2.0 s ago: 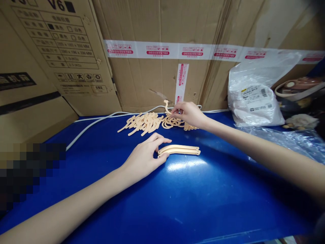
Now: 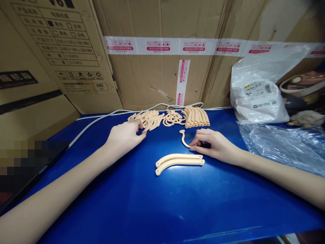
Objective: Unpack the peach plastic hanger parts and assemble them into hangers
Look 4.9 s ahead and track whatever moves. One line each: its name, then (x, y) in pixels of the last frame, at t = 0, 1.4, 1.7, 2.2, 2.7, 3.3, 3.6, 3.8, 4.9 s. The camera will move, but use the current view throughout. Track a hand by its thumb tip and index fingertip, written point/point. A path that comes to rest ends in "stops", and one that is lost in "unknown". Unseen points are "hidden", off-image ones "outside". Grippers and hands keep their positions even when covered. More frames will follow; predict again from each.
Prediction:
left hand: (146, 132)/(141, 131) (155, 139)/(151, 142) (152, 141)/(150, 144) (155, 121)/(151, 127) (150, 125)/(144, 127) (149, 122)/(147, 125) (153, 122)/(148, 125) (153, 123)/(149, 126) (149, 119)/(148, 120)
right hand: (191, 148)/(191, 149) (194, 149)/(189, 149) (194, 148)/(188, 148) (185, 133)/(185, 136) (184, 133)/(183, 135) (184, 135)/(182, 136) stops

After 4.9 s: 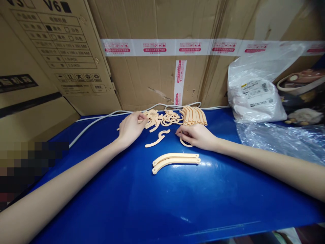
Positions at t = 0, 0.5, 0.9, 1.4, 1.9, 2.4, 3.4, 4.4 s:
peach plastic hanger hook: (183, 144) (184, 143) (184, 144) (186, 144) (183, 122) stops
peach curved hanger arm: (175, 161) (175, 161) (175, 161) (175, 161) (176, 160) (181, 155) (151, 138) (157, 142)
peach curved hanger arm: (175, 155) (175, 155) (175, 155) (175, 155) (177, 155) (177, 146) stops
small peach hanger clip piece: (147, 119) (162, 137) (162, 138) (161, 133) (162, 136) (162, 136) hidden hidden
left hand: (146, 119)/(145, 121) (159, 137)/(155, 143) (162, 140)/(154, 143) (164, 138)/(163, 136) (166, 162)/(168, 161) (172, 155)/(170, 154) (159, 126)/(160, 137) (168, 143)/(173, 137)
right hand: (180, 135)/(177, 136) (181, 134)/(179, 135) (182, 134)/(179, 135) (185, 133)/(178, 132) (180, 130)/(180, 131) (177, 129)/(181, 136) (176, 131)/(180, 136) (180, 130)/(177, 118)

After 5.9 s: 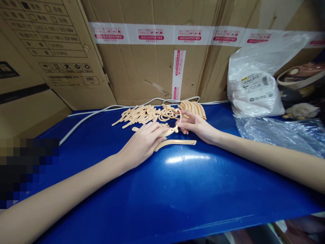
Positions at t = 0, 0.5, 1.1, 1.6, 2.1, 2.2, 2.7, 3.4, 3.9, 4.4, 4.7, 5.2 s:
peach plastic hanger hook: (180, 115) (181, 117) (181, 118) (182, 117) (182, 117) (181, 117) (182, 117) (181, 117) (181, 117) (181, 118) (179, 120) (164, 109)
peach curved hanger arm: (156, 138) (157, 139) (157, 140) (158, 139) (157, 140) (157, 140) (157, 140) (157, 140) (157, 140) (156, 139) (154, 138) (150, 136)
left hand: (165, 138)/(171, 131) (165, 139)/(172, 132) (165, 140)/(173, 134) (166, 140)/(173, 133) (167, 140)/(172, 133) (167, 140)/(172, 133) (166, 139)/(172, 133) (167, 140)/(169, 134) (165, 140)/(169, 134) (165, 138)/(167, 133) (164, 136)/(167, 131) (164, 130)/(160, 122)
right hand: (177, 126)/(174, 114) (177, 127)/(173, 115) (176, 128)/(174, 116) (176, 127)/(174, 114) (177, 128)/(171, 111) (177, 127)/(171, 111) (177, 126)/(171, 109) (177, 126)/(171, 110) (177, 127)/(171, 112) (176, 128)/(171, 117) (175, 130)/(170, 120) (171, 145)/(168, 139)

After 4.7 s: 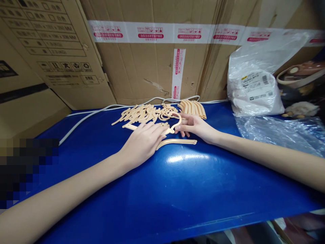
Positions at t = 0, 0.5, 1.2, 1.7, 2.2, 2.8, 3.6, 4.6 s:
peach plastic hanger hook: (180, 119) (164, 108) (160, 120) (161, 117) (163, 118) (168, 121) (167, 115) (169, 117)
peach curved hanger arm: (155, 138) (150, 135) (142, 142) (143, 149) (143, 148) (146, 149) (148, 145) (150, 143)
peach curved hanger arm: (175, 141) (174, 141) (179, 134) (180, 136) stops
left hand: (165, 135)/(168, 130) (164, 129)/(160, 121) (162, 122)/(165, 129) (162, 127)/(165, 129) (162, 131)/(165, 128) (168, 131)/(170, 134) (168, 131)/(166, 133) (166, 132)/(170, 133)
right hand: (175, 129)/(170, 119) (172, 144)/(168, 138) (181, 134)/(174, 135) (172, 141)/(178, 142) (172, 141)/(172, 141) (173, 141)/(173, 138) (174, 140)/(174, 137) (174, 142)/(178, 142)

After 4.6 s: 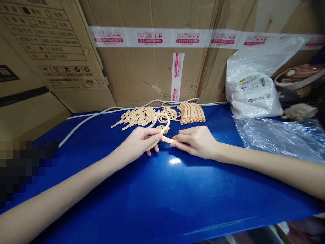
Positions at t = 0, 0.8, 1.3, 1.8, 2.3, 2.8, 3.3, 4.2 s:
peach plastic hanger hook: (168, 120) (171, 119) (172, 120) (171, 115) (166, 119) (166, 121) (166, 123) (167, 132)
peach curved hanger arm: (148, 146) (142, 144) (141, 144) (139, 141) (138, 141) (139, 143) (140, 144) (163, 148)
peach curved hanger arm: (179, 142) (179, 141) (180, 142) (180, 139) (180, 132) (179, 123) (172, 123) (166, 122)
left hand: (165, 136)/(168, 137) (168, 138)/(166, 140) (166, 139)/(166, 145) (163, 139)/(161, 136) (162, 141)/(156, 141) (163, 142)/(157, 139) (165, 144)/(160, 140) (168, 151)/(160, 147)
right hand: (173, 145)/(177, 145) (173, 144)/(179, 145) (172, 145)/(178, 145) (171, 141)/(179, 143) (173, 138)/(174, 134) (174, 138)/(172, 136) (172, 141)/(166, 134) (181, 130)/(178, 131)

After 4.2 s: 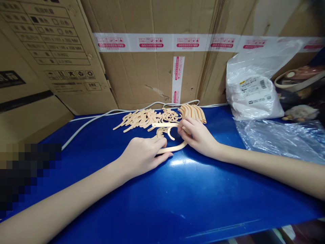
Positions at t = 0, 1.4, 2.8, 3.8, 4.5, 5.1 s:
peach plastic hanger hook: (169, 134) hidden (180, 129) (180, 127) stops
peach curved hanger arm: (165, 150) (181, 145) (181, 146) (180, 143) stops
peach curved hanger arm: (168, 125) (175, 135) (180, 127) (182, 124) (183, 121) (183, 120)
small peach hanger clip piece: hidden (160, 135) (159, 135) (162, 136) (162, 141) (163, 142)
left hand: (170, 153)/(162, 149) (161, 139)/(161, 136) (160, 139)/(160, 135) (166, 139)/(158, 140) (167, 146)/(162, 145) (168, 145)/(161, 147)
right hand: (183, 132)/(180, 134) (172, 153)/(176, 146) (175, 152)/(175, 146) (174, 147)/(175, 145) (175, 146)/(173, 143) (174, 146)/(172, 143)

